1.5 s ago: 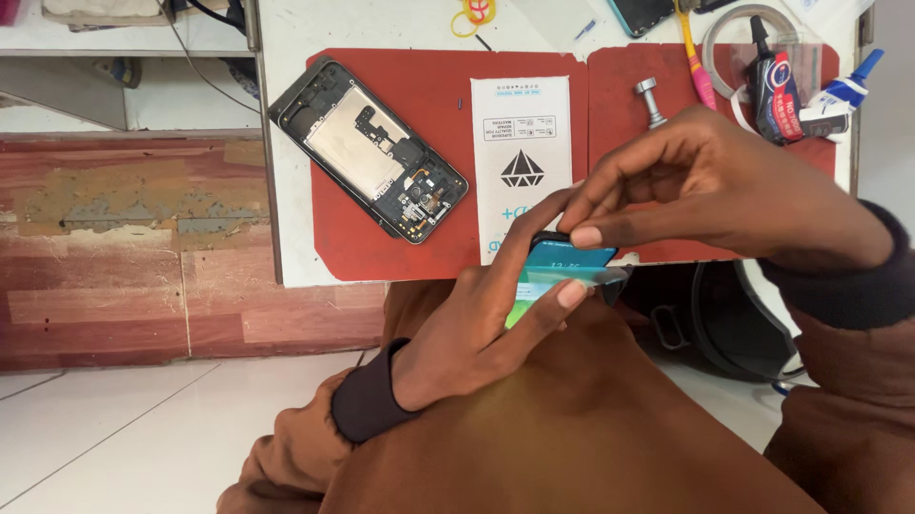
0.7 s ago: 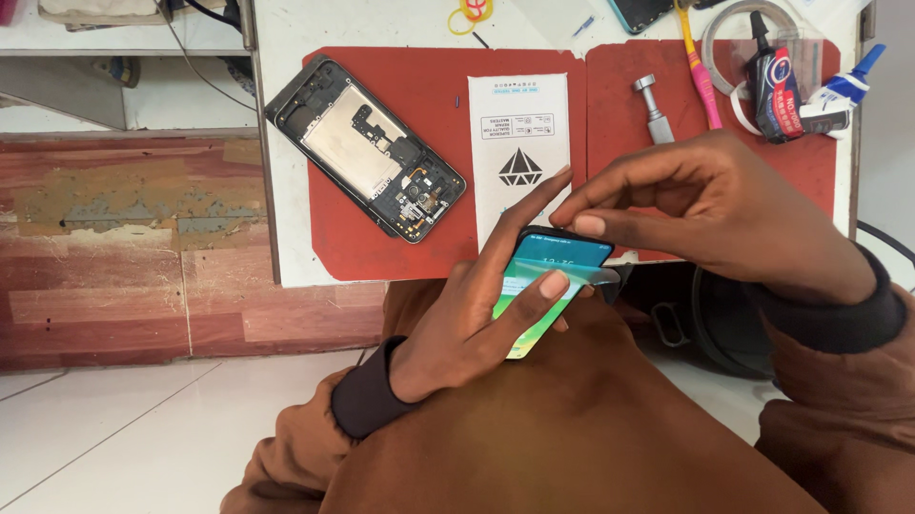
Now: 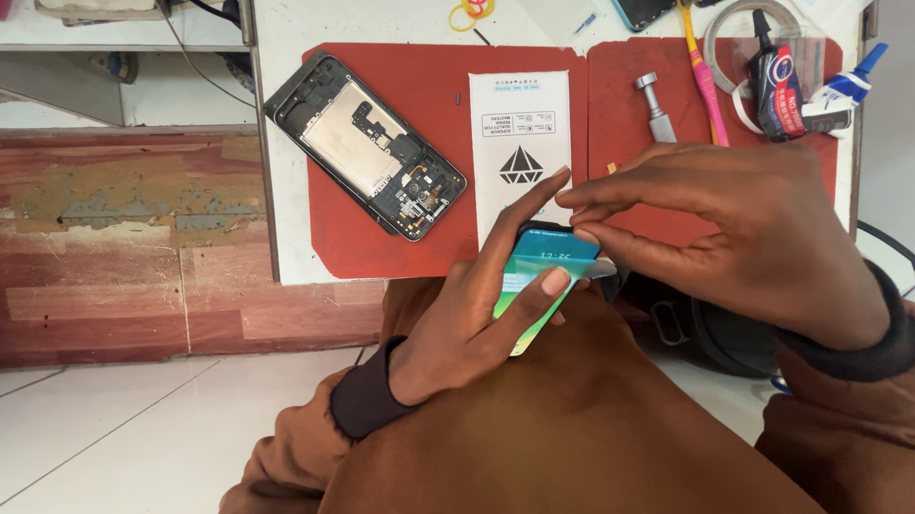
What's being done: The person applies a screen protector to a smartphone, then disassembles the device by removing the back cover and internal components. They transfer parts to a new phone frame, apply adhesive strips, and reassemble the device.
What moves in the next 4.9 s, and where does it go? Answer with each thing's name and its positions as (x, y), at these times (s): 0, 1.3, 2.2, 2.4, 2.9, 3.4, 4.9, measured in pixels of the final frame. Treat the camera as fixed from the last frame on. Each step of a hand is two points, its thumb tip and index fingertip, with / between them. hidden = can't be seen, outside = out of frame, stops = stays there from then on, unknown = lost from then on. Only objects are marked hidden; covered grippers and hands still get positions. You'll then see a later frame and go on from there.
right hand: (593, 234)/(589, 200) (587, 242)/(575, 218) (587, 238)/(573, 215) (589, 241)/(575, 218) (602, 242)/(580, 214) (591, 239)/(583, 213) (578, 220)/(583, 199)

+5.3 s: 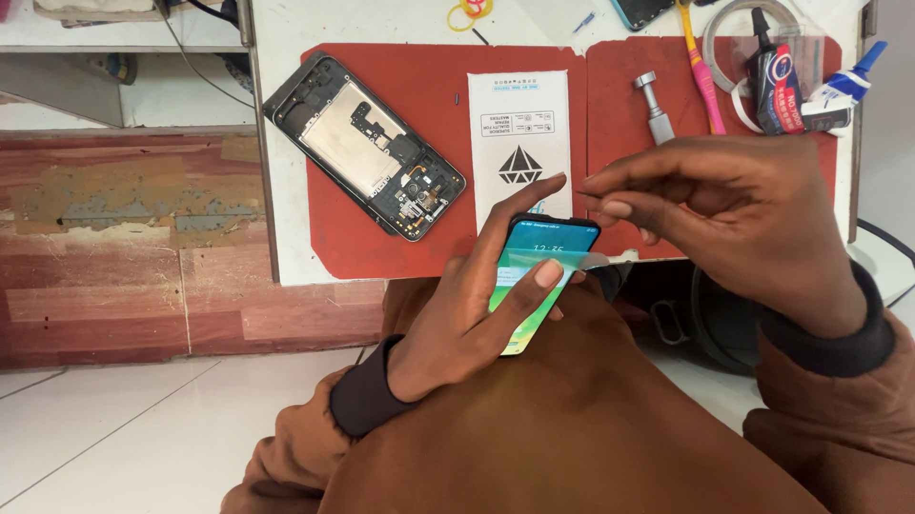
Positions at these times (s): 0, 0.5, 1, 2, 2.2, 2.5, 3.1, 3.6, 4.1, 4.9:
smartphone with exposed back: (538, 283) (537, 281) (534, 284) (535, 286) (534, 286) (536, 286) (537, 288) (527, 295) (528, 303) (524, 305)
left hand: (554, 268)/(553, 181) (552, 268)/(557, 184) (553, 276)/(558, 201) (553, 281)/(559, 213) (552, 279)/(559, 211) (555, 282)/(561, 211) (558, 287)/(566, 215) (504, 228)/(557, 242) (532, 260)/(531, 268) (524, 267)/(527, 264)
right hand: (618, 203)/(606, 176) (608, 223)/(591, 202) (599, 236)/(587, 212) (596, 248)/(601, 224) (595, 246)/(602, 225) (597, 251)/(595, 225) (588, 250)/(582, 225) (592, 244)/(585, 222) (578, 267)/(579, 235) (602, 267)/(571, 245)

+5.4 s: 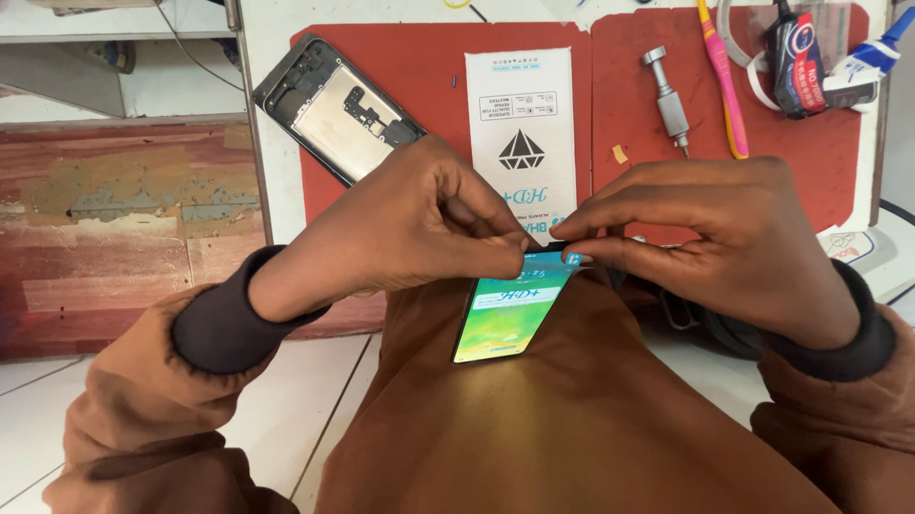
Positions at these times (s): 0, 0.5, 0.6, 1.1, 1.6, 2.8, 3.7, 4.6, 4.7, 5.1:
smartphone with exposed back: (516, 303) (515, 297) (515, 298) (512, 291) (505, 291) (476, 235) (530, 158) (514, 160) (518, 149) (520, 146)
small black speaker module: (363, 111) (363, 111) (363, 111) (363, 111) (363, 111) (363, 111) (354, 118) (479, 235) (488, 242) (510, 262)
left hand: (511, 265)/(511, 262) (510, 266)/(511, 261) (510, 265)/(511, 259) (507, 236)/(530, 231) (521, 304)/(528, 245) (396, 136)/(445, 142) (358, 168)/(366, 130) (454, 234)/(468, 217) (480, 236)/(492, 221) (469, 257)/(498, 241)
right hand: (584, 253)/(573, 225) (584, 272)/(582, 225) (580, 276)/(578, 218) (569, 243)/(560, 213) (550, 248)/(559, 223) (589, 179)/(570, 171) (562, 204)/(561, 190) (541, 259)/(563, 178) (537, 248)/(563, 170) (570, 224)/(562, 174)

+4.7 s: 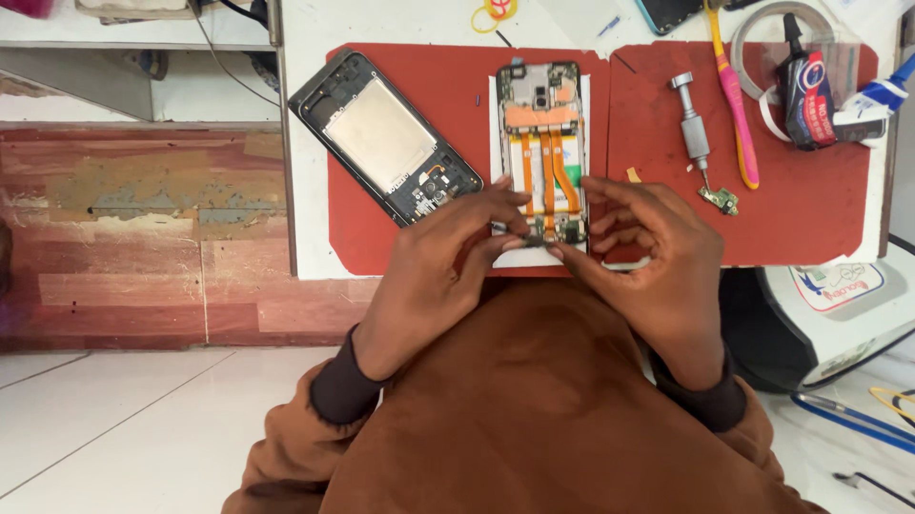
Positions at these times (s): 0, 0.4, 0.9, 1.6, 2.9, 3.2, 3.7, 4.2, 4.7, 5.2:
small black speaker module: (512, 240) (530, 260) (528, 276) (565, 297) (544, 236) (546, 233) (555, 231) stops
left hand: (504, 234)/(517, 219) (492, 254)/(521, 239) (501, 271)/(518, 257) (558, 279)/(568, 284) (519, 259)/(516, 225) (516, 266)/(521, 235) (532, 244)/(522, 233) (499, 238)/(547, 176) (516, 266)/(542, 218) (508, 276)/(533, 225)
right hand: (556, 248)/(583, 177) (588, 227)/(582, 180) (576, 236)/(587, 184) (591, 269)/(570, 246) (578, 237)/(575, 218) (576, 229)/(583, 205) (598, 229)/(594, 206) stops

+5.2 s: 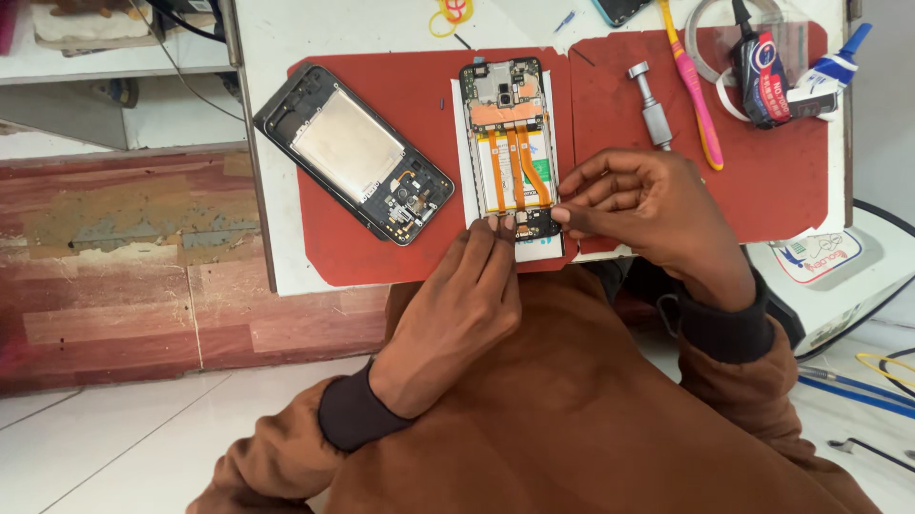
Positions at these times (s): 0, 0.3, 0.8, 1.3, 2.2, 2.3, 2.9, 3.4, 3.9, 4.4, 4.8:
black phone frame with silver plate: (357, 154) (357, 154) (357, 154) (357, 154) (357, 154) (357, 154) (357, 154) (375, 161) (395, 121) (371, 177) (401, 194)
left hand: (480, 275)/(499, 222) (482, 281)/(499, 227) (483, 279)/(502, 225) (485, 273)/(522, 226) (498, 275)/(521, 236) (498, 278)/(521, 242) (399, 264)/(423, 153) (402, 247)/(428, 143) (406, 133)/(412, 92) (290, 72)/(419, 107) (329, 104)/(428, 112)
right hand: (562, 217)/(566, 194) (544, 221)/(567, 199) (543, 211)/(570, 204) (536, 219)/(571, 210) (543, 211)/(568, 203) (545, 213)/(570, 202) (561, 197)/(571, 197) (562, 193)/(569, 192) (562, 192)/(566, 190) (507, 180)/(514, 166) (445, 155)/(455, 83)

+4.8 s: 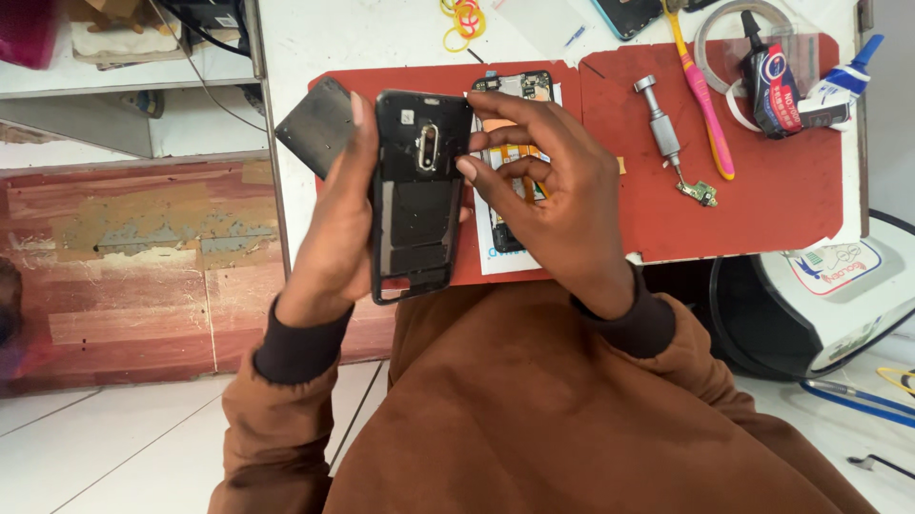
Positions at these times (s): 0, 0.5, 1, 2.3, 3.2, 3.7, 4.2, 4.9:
black phone frame with silver plate: (417, 196) (495, 203) (500, 215) (456, 224) (458, 231) (450, 213) (436, 214) (434, 218)
left hand: (352, 109)/(445, 118) (547, 208)/(481, 128) (503, 191)/(498, 140) (422, 195)/(434, 150) (419, 194)/(434, 151) (432, 155)/(435, 134) (419, 146)/(419, 138) (415, 149)/(413, 122)
right hand: (460, 159)/(472, 90) (583, 182)/(542, 151) (606, 178)/(545, 148) (527, 155)/(482, 159) (528, 164)/(488, 165) (521, 157)/(479, 145) (469, 151)/(449, 150) (470, 146)/(442, 140)

